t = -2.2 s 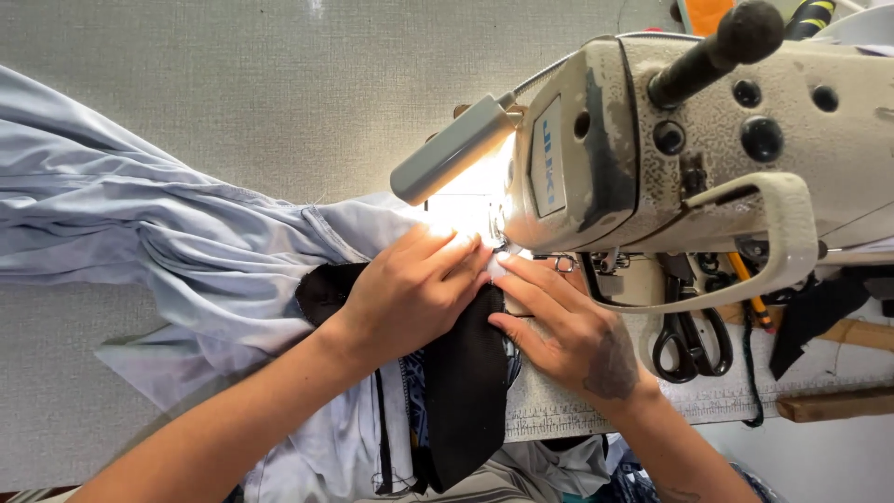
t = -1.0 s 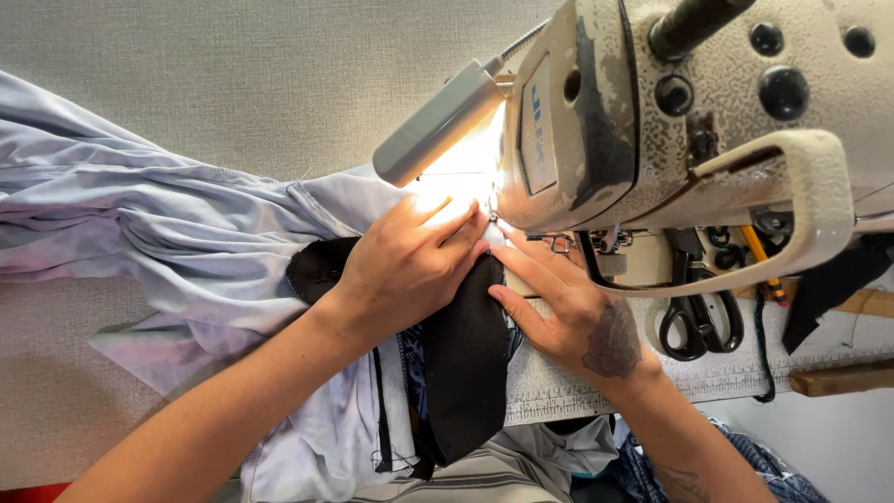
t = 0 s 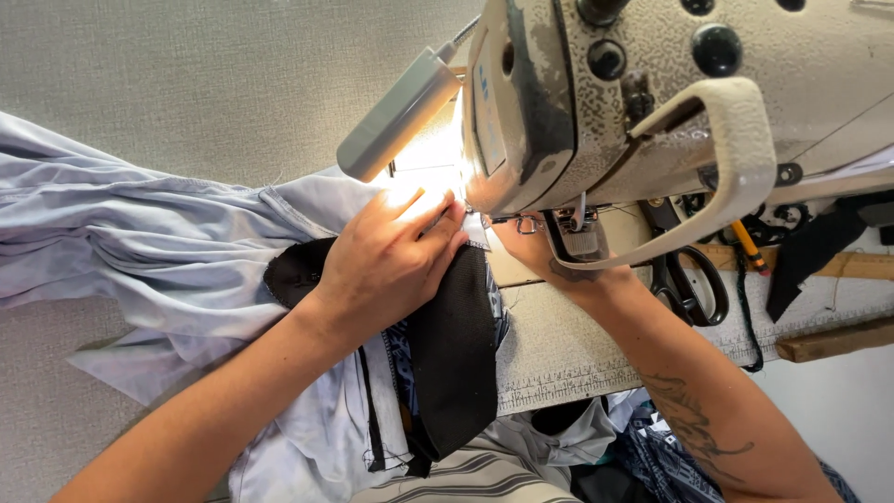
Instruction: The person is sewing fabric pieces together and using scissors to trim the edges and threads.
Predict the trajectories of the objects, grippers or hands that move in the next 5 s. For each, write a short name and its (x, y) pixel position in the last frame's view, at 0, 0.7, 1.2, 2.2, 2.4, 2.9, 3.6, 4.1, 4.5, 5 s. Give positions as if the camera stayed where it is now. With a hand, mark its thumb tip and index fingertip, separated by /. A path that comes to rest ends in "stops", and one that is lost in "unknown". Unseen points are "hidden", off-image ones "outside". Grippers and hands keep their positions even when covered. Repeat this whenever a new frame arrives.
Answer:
pale blue garment with black ribbed band: (240, 272) (245, 263) (239, 300) (248, 287) (247, 284) (243, 286) (248, 256) (233, 233) (162, 244) (56, 318)
left hand: (463, 220)/(460, 213) (462, 212)/(458, 196) (415, 290)/(448, 249) (433, 317)/(482, 279) (452, 247)/(478, 235) (457, 240)/(462, 242) (460, 230)/(473, 208) (356, 302)/(439, 272) (260, 441)/(255, 429) outside
right hand: (539, 193)/(544, 186) (527, 223)/(538, 239) (507, 297)/(519, 306) (527, 283)/(515, 287) (530, 284)/(506, 283) (521, 294)/(504, 271) (514, 278)/(500, 261) (517, 292)/(504, 272) (547, 259)/(519, 270) (414, 373)/(404, 330)

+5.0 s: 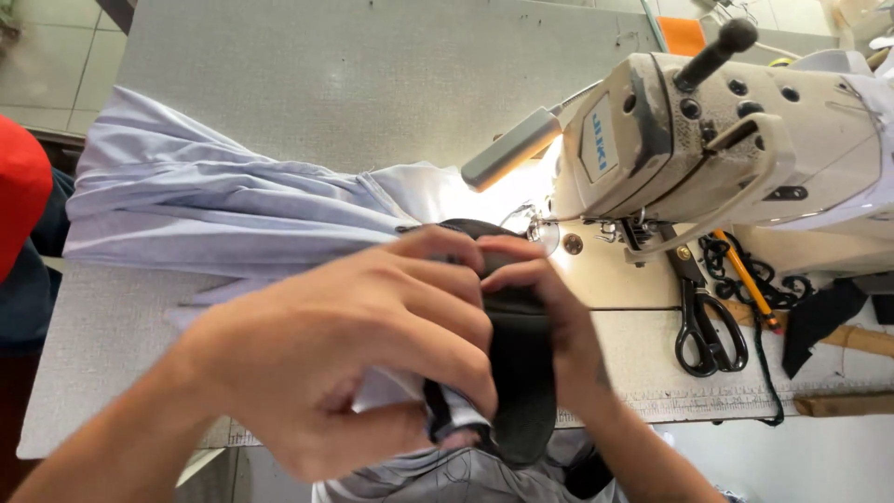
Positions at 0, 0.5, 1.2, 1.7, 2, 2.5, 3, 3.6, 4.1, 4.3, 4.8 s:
pale blue garment with black ribbed band: (307, 224) (328, 277) (345, 272) (378, 282) (369, 272) (345, 272) (337, 266) (335, 265) (337, 266) (334, 248) (343, 210)
left hand: (463, 421)/(487, 440) (437, 328)/(450, 324) (437, 270)/(453, 250) (501, 286)/(531, 258) (493, 305)/(524, 268) (462, 308)/(524, 283) (489, 307)/(529, 294) (492, 326)/(531, 296) (477, 323)/(529, 292) (474, 307)/(526, 278) (396, 316)/(458, 274)
right hand: (497, 331)/(487, 304) (539, 451)/(491, 426) (572, 427)/(543, 404) (548, 315)/(565, 320) (552, 325)/(559, 311) (551, 335)/(549, 300) (550, 354)/(543, 320) (557, 355)/(542, 327) (541, 364)/(535, 325) (531, 350)/(533, 308) (533, 321)/(546, 276)

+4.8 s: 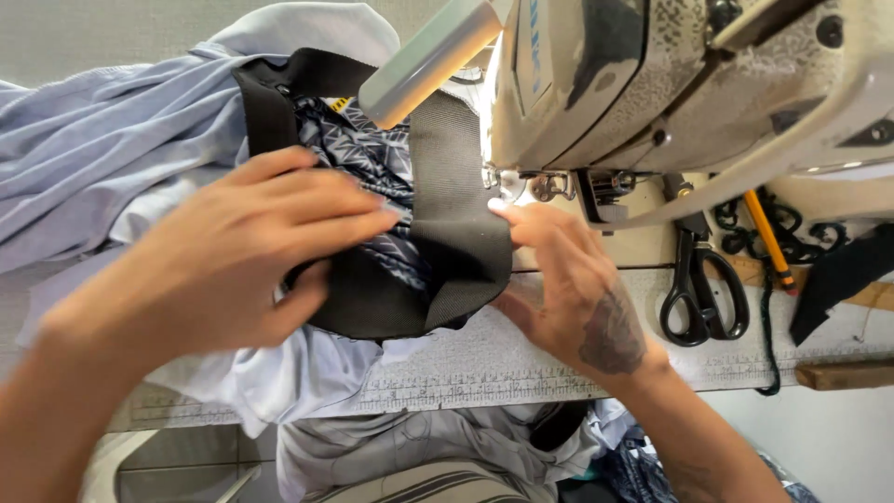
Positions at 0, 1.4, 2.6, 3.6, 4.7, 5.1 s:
pale blue garment with black ribbed band: (217, 154) (267, 261) (265, 250) (247, 229) (239, 229) (276, 254)
left hand: (318, 285)/(394, 232) outside/(488, 485) (447, 295)/(446, 291) (454, 314)/(475, 264) outside/(380, 401) outside
right hand: (484, 292)/(507, 232) (507, 370)/(503, 326) (494, 318)/(495, 260) (526, 340)/(506, 339) (456, 405)/(436, 411) (508, 413)/(498, 421)

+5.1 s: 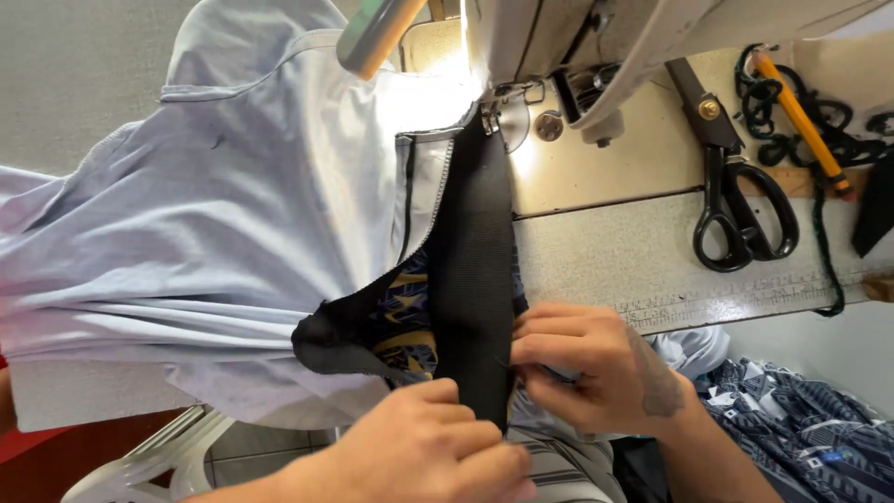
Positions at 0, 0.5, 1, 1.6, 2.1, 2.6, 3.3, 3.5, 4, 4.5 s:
pale blue garment with black ribbed band: (279, 231) (291, 210) (274, 207) (256, 204) (248, 156) (263, 155) (251, 147) (253, 188) (280, 215) (279, 192)
left hand: (537, 474)/(500, 454) (481, 289)/(469, 284) (479, 290)/(433, 293) (438, 248)/(464, 197) (434, 179)/(459, 130) (428, 383)/(466, 290) (406, 337)/(406, 314) (467, 381)/(470, 339) (533, 398)/(523, 350) (457, 252)/(483, 234)
right hand: (526, 361)/(517, 370) (521, 298)/(513, 275) (514, 298)/(507, 277) (514, 298)/(512, 282) (513, 225)/(503, 209) (524, 308)/(523, 275) (473, 272)/(447, 250) (489, 243)/(489, 225) (528, 297)/(523, 287) (533, 294)/(517, 275)

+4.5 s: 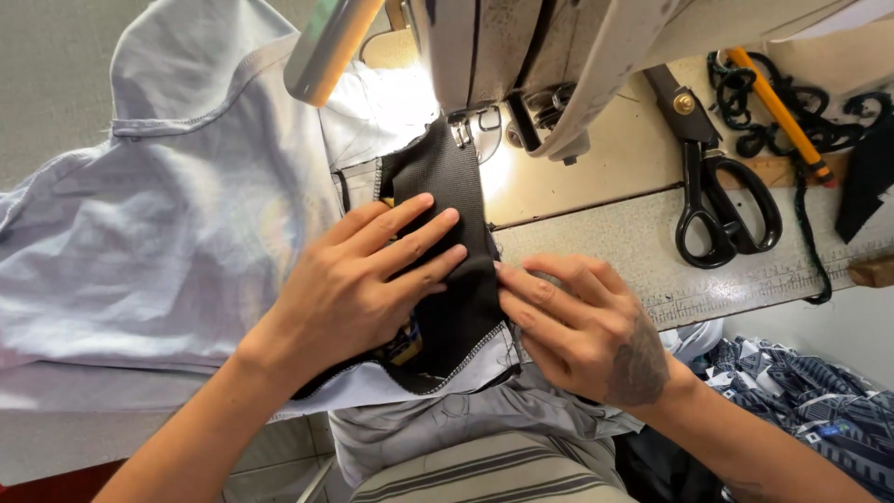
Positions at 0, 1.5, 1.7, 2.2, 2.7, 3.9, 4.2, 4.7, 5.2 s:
pale blue garment with black ribbed band: (244, 231) (232, 180) (225, 168) (223, 202) (197, 179) (183, 208) (188, 203) (215, 195) (197, 190)
left hand: (439, 276)/(464, 256) (433, 221)/(450, 193) (429, 206)/(443, 178) (491, 333)/(469, 296) (392, 225)/(466, 209) (398, 227)/(378, 184) (409, 250)/(450, 175) (406, 224)/(440, 188) (400, 217)/(443, 188)
right hand: (519, 315)/(502, 295) (497, 262)/(492, 250) (490, 242)/(485, 229) (509, 233)/(499, 209) (486, 320)/(478, 291) (530, 295)/(504, 300) (521, 315)/(499, 304) (503, 240)/(477, 197) (494, 234)/(486, 208)

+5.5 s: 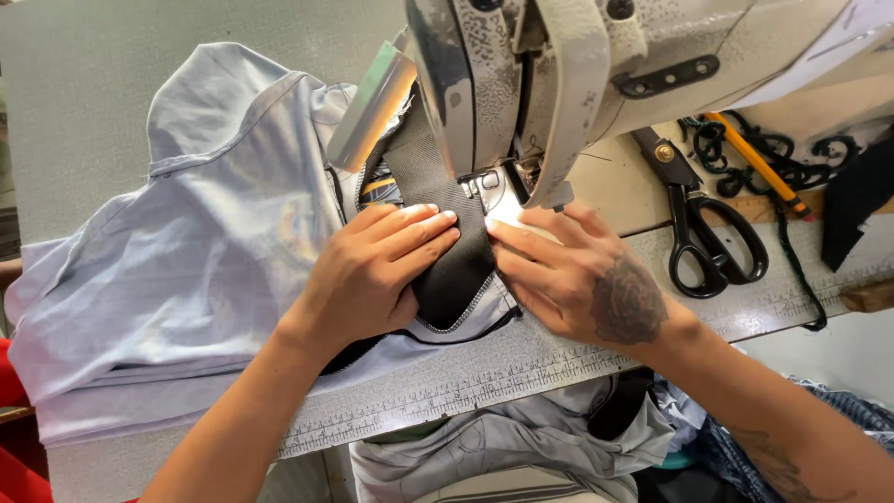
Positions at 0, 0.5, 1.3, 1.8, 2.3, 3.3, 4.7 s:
pale blue garment with black ribbed band: (251, 238) (258, 229) (261, 245) (252, 220) (248, 235) (247, 243) (230, 203)
left hand: (419, 265)/(457, 237) (419, 269)/(468, 236) (431, 292)/(473, 252) (429, 258)/(463, 221) (473, 307)/(475, 289) (463, 290)/(475, 266) (459, 235)/(449, 252)
right hand: (509, 270)/(496, 254) (508, 270)/(500, 258) (510, 291)/(496, 276) (499, 259)/(483, 242) (497, 260)/(487, 247) (492, 324)/(490, 298) (494, 281)/(484, 253)

